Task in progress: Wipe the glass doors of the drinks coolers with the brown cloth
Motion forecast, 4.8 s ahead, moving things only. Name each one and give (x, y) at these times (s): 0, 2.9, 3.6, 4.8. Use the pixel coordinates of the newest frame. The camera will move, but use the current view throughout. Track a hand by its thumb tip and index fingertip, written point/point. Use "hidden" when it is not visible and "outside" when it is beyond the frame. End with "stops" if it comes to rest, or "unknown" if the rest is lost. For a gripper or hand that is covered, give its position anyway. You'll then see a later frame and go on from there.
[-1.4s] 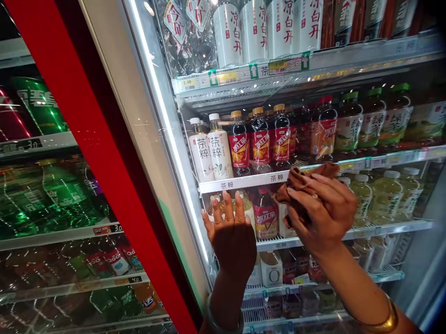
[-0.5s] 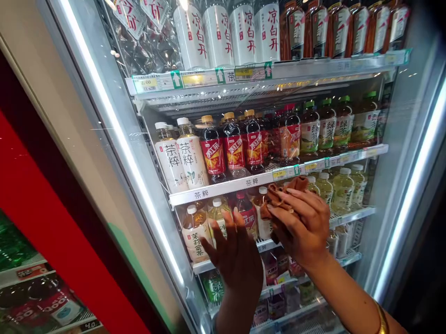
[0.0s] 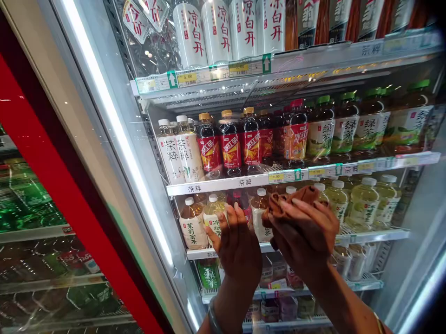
brown cloth: (291, 207) (429, 193) outside outside
left hand: (243, 228)/(237, 207) (384, 212)/(388, 183) (389, 206)/(410, 176) (415, 243)/(429, 217)
right hand: (271, 222)/(270, 222) (391, 208)/(404, 206) (424, 191)/outside (443, 236)/outside

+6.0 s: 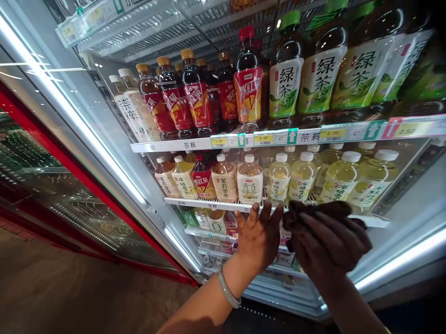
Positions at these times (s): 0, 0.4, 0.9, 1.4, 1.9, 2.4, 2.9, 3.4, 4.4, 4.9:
brown cloth: (317, 217) (269, 224) (209, 214) (201, 214) (189, 215) (178, 212) (187, 216) (191, 218) (211, 235) (222, 249)
left hand: (269, 223)/(279, 205) (240, 223)/(241, 205) (197, 222)/(190, 205) (189, 226)/(178, 210) (178, 225)/(171, 211) unknown
right hand: (293, 226)/(296, 229) (252, 231)/(249, 230) (199, 225)/(195, 225) (188, 225)/(182, 223) (177, 226)/(173, 224) (166, 227)/(163, 221) (177, 227)/(171, 225) (180, 234)/(174, 235) (210, 251)/(201, 251) unknown

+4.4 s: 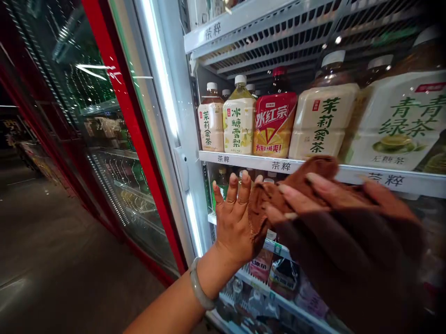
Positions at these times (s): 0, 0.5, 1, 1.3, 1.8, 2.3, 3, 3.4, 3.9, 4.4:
brown cloth: (300, 190) (321, 238) (344, 289) (355, 284) outside outside outside outside hidden outside
left hand: (263, 215)/(260, 183) (285, 236)/(292, 213) (299, 246)/(317, 231) (316, 266)/(319, 237) (358, 300)/(359, 264) (401, 333)/(402, 292) outside outside outside outside

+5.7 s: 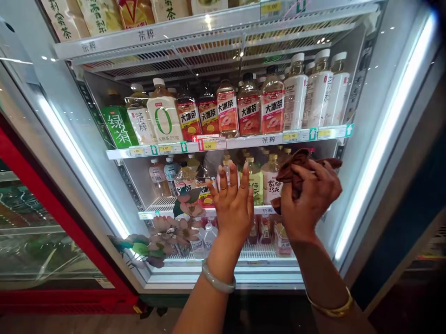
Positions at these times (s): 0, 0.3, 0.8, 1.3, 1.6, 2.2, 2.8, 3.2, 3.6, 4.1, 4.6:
brown cloth: (298, 170) (267, 187) (236, 196) (218, 199) (205, 185) (162, 183) (204, 232) (223, 226) (248, 223) (272, 221) (292, 220)
left hand: (248, 190)/(247, 167) (236, 195)/(234, 173) (214, 203)/(208, 181) (195, 206)/(185, 185) (189, 204)/(177, 182) (163, 206)/(146, 186) (194, 241)/(189, 219) (213, 243)/(209, 223) (226, 244)/(220, 227) (250, 246)/(250, 225) (250, 239)/(246, 218)
right hand: (288, 183)/(291, 169) (264, 200)/(260, 194) (240, 206)/(234, 206) (222, 214)/(210, 204) (206, 199)/(201, 186) (166, 202)/(155, 193) (201, 247)/(191, 243) (224, 242)/(217, 234) (249, 241)/(243, 232) (271, 237)/(265, 227) (291, 234)/(288, 223)

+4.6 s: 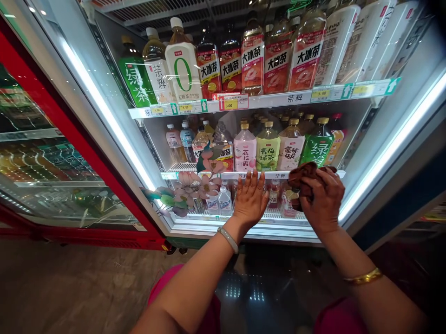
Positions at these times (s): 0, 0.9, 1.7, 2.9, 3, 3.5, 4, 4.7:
brown cloth: (305, 178) (289, 181) (301, 149) (313, 138) (326, 136) (293, 144) (258, 142) (233, 162)
left hand: (263, 194)/(262, 174) (260, 186)/(263, 165) (279, 179)/(281, 159) (289, 166)/(292, 143) (285, 162)/(287, 139) (269, 155)/(272, 131) (240, 154)/(240, 131) (220, 163)/(219, 145)
right hand: (302, 191)/(301, 180) (301, 194)/(295, 183) (302, 167)/(301, 152) (312, 157)/(318, 143) (323, 157)/(332, 144) (291, 163)/(289, 152) (259, 164)/(255, 153) (243, 172)/(236, 164)

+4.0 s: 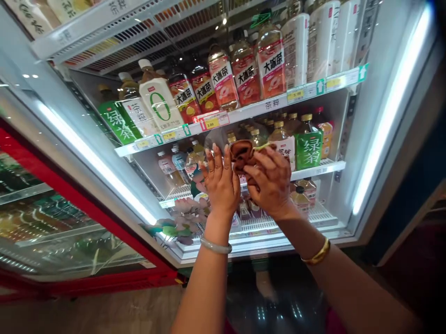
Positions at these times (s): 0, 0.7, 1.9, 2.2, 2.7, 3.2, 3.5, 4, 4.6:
brown cloth: (245, 156) (226, 181) (214, 172) (231, 166) (245, 168) (258, 171) (268, 151) (300, 148) (321, 152)
left hand: (231, 171)/(226, 148) (214, 183)/(209, 166) (210, 180)/(202, 163) (211, 179)/(199, 162) (211, 180)/(201, 162) (214, 177)/(200, 160) (241, 171)/(234, 150) (271, 173)/(262, 150) (281, 170)/(271, 148)
right hand: (252, 177)/(245, 168) (238, 189)/(229, 182) (219, 182)/(209, 178) (224, 179)/(222, 173) unknown

